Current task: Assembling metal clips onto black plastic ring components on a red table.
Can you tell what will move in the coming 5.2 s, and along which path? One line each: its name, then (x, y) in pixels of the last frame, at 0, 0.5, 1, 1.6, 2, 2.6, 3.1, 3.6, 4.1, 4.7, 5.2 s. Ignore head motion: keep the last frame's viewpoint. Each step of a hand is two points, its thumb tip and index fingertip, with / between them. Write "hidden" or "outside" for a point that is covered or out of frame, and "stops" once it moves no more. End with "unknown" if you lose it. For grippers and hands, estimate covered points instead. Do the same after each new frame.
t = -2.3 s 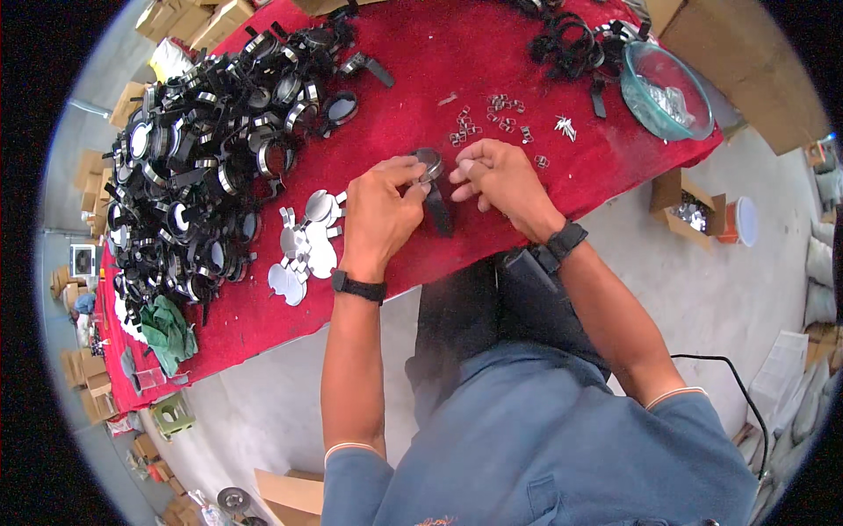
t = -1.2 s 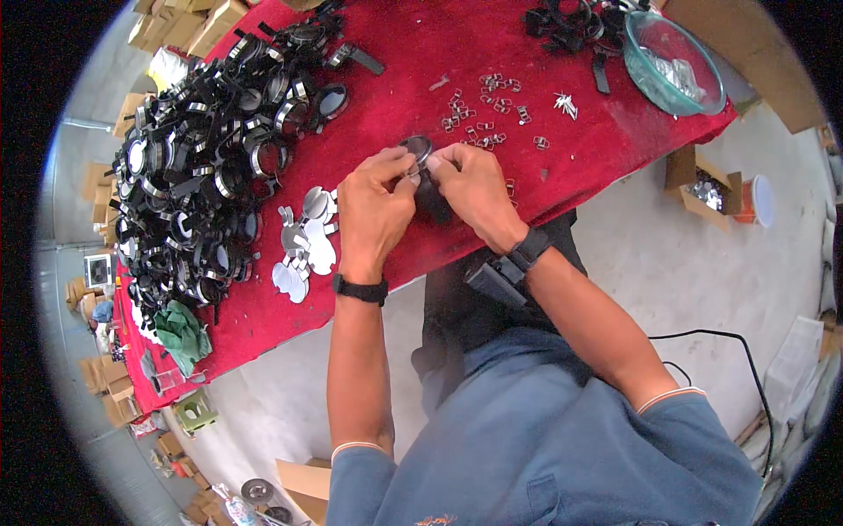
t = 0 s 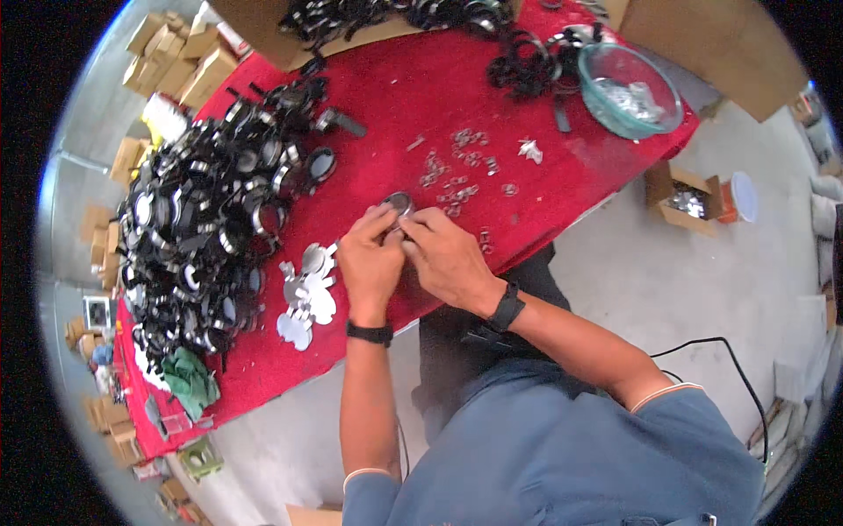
black plastic ring with handle and metal band: (398, 206) (406, 207) (408, 209) (407, 211) (406, 208) (149, 185) hidden hidden hidden hidden hidden
black angled hand tool: (561, 116) (563, 103) (541, 105) (422, 196) (421, 197) (559, 122) (568, 118) stops
black plastic ring with handle and metal band: hidden hidden hidden hidden hidden hidden hidden (443, 95) (383, 194) (396, 217) (391, 219)
black plastic ring with handle: hidden hidden hidden hidden hidden hidden hidden (465, 58) (450, 67) stops
left hand: (397, 228)/(392, 209) (425, 241)/(404, 210) (431, 238)/(404, 205) (436, 236)/(410, 208) (434, 233)/(410, 206) (184, 183)/(150, 175) (480, 96)/(473, 59) (402, 93)/(411, 95) (387, 234)/(393, 240) (344, 288)/(331, 275) (312, 251)/(312, 245)
right hand: (414, 243)/(408, 220) (554, 119)/(571, 115) (545, 122)/(546, 121) (426, 220)/(439, 211) (423, 224)/(437, 219) (564, 136)/(563, 128) (559, 151)/(564, 136) (561, 145)/(561, 139) (481, 183)/(487, 169) (407, 253)/(411, 227) (405, 245)/(410, 219)

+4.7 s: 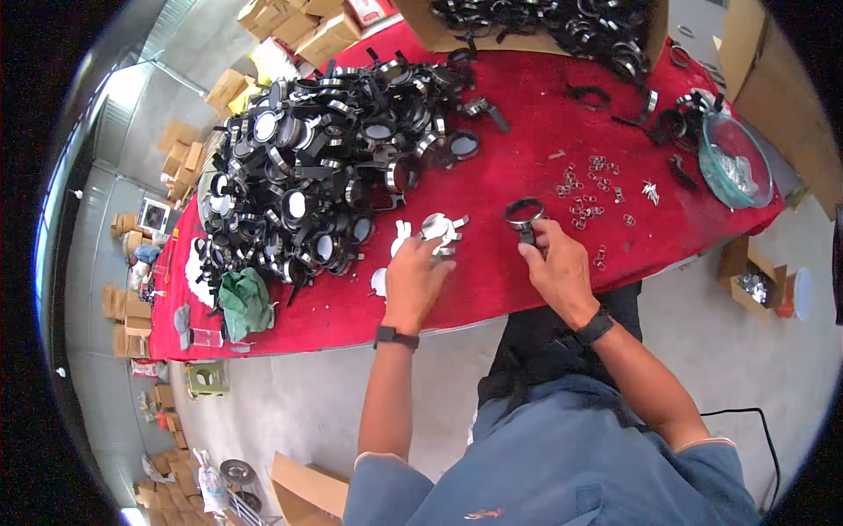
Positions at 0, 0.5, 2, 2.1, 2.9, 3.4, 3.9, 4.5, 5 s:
black plastic ring with handle and metal band: (524, 214) (525, 213) (530, 218) (531, 217) (532, 221) (526, 225) (498, 227) (520, 214) (537, 216)
round metal lid with tab: (436, 229) (450, 224) (531, 199) (531, 197) (533, 210) (526, 218) (497, 226) (519, 205) (534, 206)
left hand: (452, 264)/(443, 249) (441, 219)/(442, 213) (503, 216)/(497, 203) (505, 218)/(495, 200) (536, 226)/(518, 200) (512, 232)/(508, 210) (480, 213)/(484, 211) (497, 204)/(492, 187) (540, 249)/(529, 207)
right hand: (525, 249)/(535, 227) (532, 240)/(542, 218) (556, 208)/(553, 199) (557, 201)/(554, 194) (552, 224)/(553, 225) (541, 208)/(549, 219) (509, 230)/(520, 216) (525, 205)/(524, 218) (559, 209)/(561, 204)

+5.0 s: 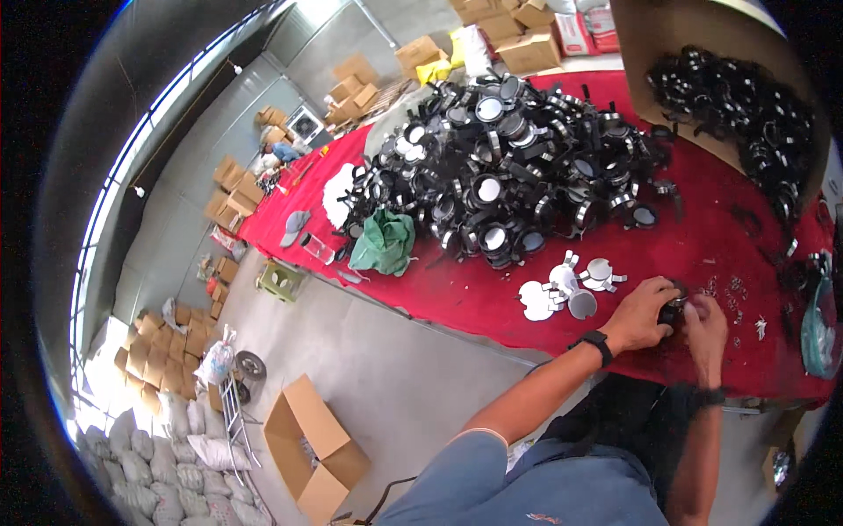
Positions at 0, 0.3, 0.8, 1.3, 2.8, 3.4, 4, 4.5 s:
small wire spring clip: hidden hidden (700, 360) (701, 359) (675, 300) hidden hidden hidden
left hand: (665, 330)/(673, 292) (663, 331)/(673, 299) (656, 329)/(668, 290) (656, 328)/(670, 290) (668, 307)/(676, 292) (666, 302)/(676, 292) (660, 301)/(672, 290) (666, 302)/(678, 292)
right hand: (692, 305)/(694, 302) (709, 358)/(708, 338) (751, 346)/(753, 338) (711, 353)/(713, 349) (689, 310)/(685, 294) (681, 306)/(680, 292) stops

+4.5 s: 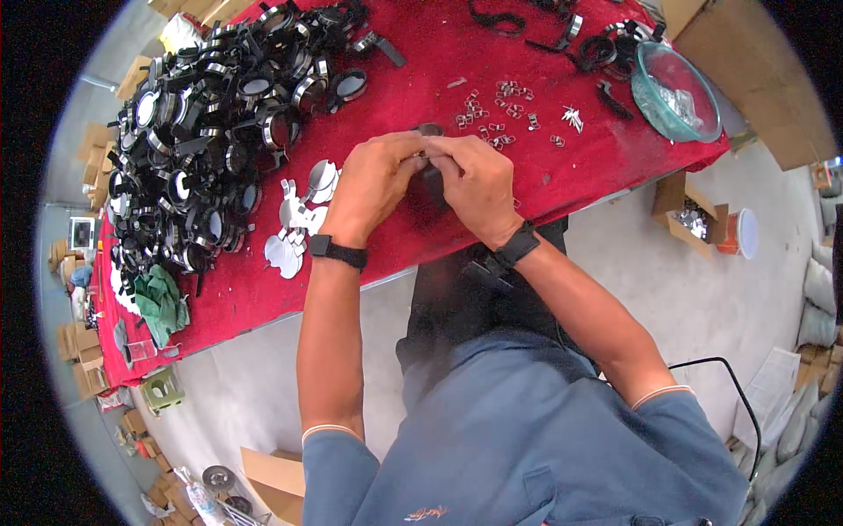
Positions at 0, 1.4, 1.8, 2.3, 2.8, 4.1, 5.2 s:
black angled hand tool: (613, 101) (613, 101) (613, 101) (613, 101) (613, 101) (613, 101) (600, 88)
right hand: (436, 154)/(431, 143) (582, 133)/(587, 132) (584, 136)/(583, 133) (457, 149)/(458, 148) (445, 148)/(446, 149) (434, 185)/(430, 161) (600, 92)/(605, 93)

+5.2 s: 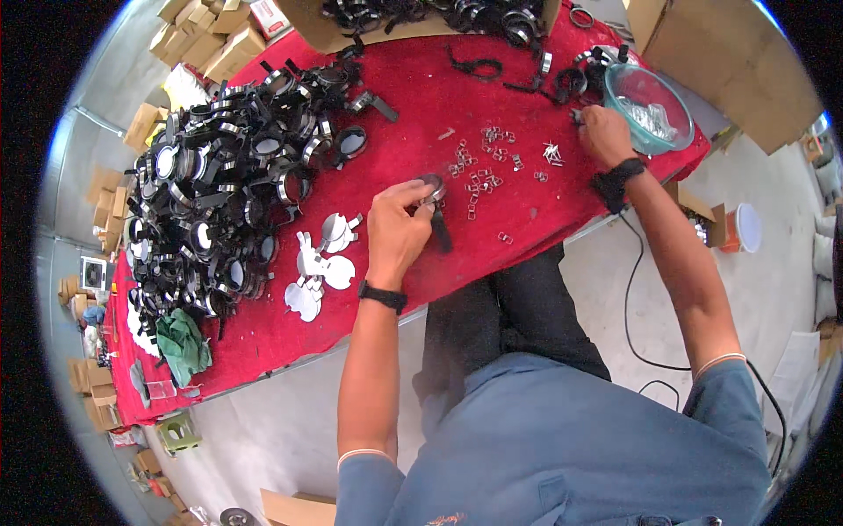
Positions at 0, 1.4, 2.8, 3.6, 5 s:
black angled hand tool: (578, 118) (497, 191) (600, 123) stops
black plastic ring with handle and metal band: (431, 189) (429, 190) (266, 114) stops
black plastic ring with handle and metal band: (543, 67) (543, 67) (509, 79) (423, 203) (431, 187)
round metal lid with tab: (429, 185) (428, 184) (266, 113) stops
round metal lid with tab: (335, 227) (335, 227) (335, 227) (335, 227) (404, 205)
left hand: (430, 209)/(429, 185) (449, 226)/(427, 180) (493, 103)/(490, 95) (419, 254)/(414, 248) (398, 192)/(405, 190)
right hand: (579, 122)/(584, 122) (508, 204)/(508, 196) (581, 160)/(584, 157) (436, 230)/(449, 203) (442, 218)/(434, 207)

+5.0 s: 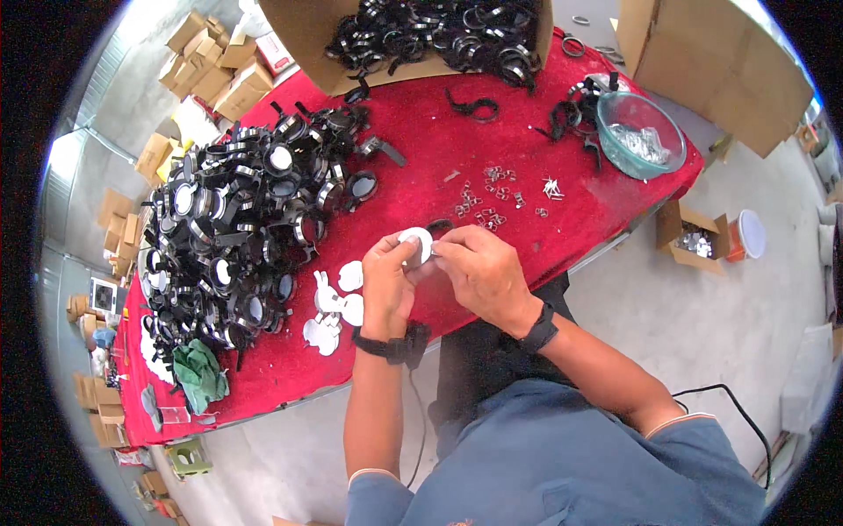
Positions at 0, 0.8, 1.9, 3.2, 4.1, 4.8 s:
round metal lid with tab: (415, 246) (437, 227) (439, 231) (440, 227) (444, 224) (445, 222)
left hand: (409, 234)/(415, 232) (439, 244)/(423, 221) (425, 257)/(422, 235) (453, 264)/(441, 233) (451, 261)/(445, 228) (450, 242)/(448, 225)
right hand: (450, 258)/(442, 248) (454, 234)/(453, 227) (435, 251)/(441, 249) (509, 244)/(502, 240) (469, 244)/(458, 238) (468, 239)/(458, 237)

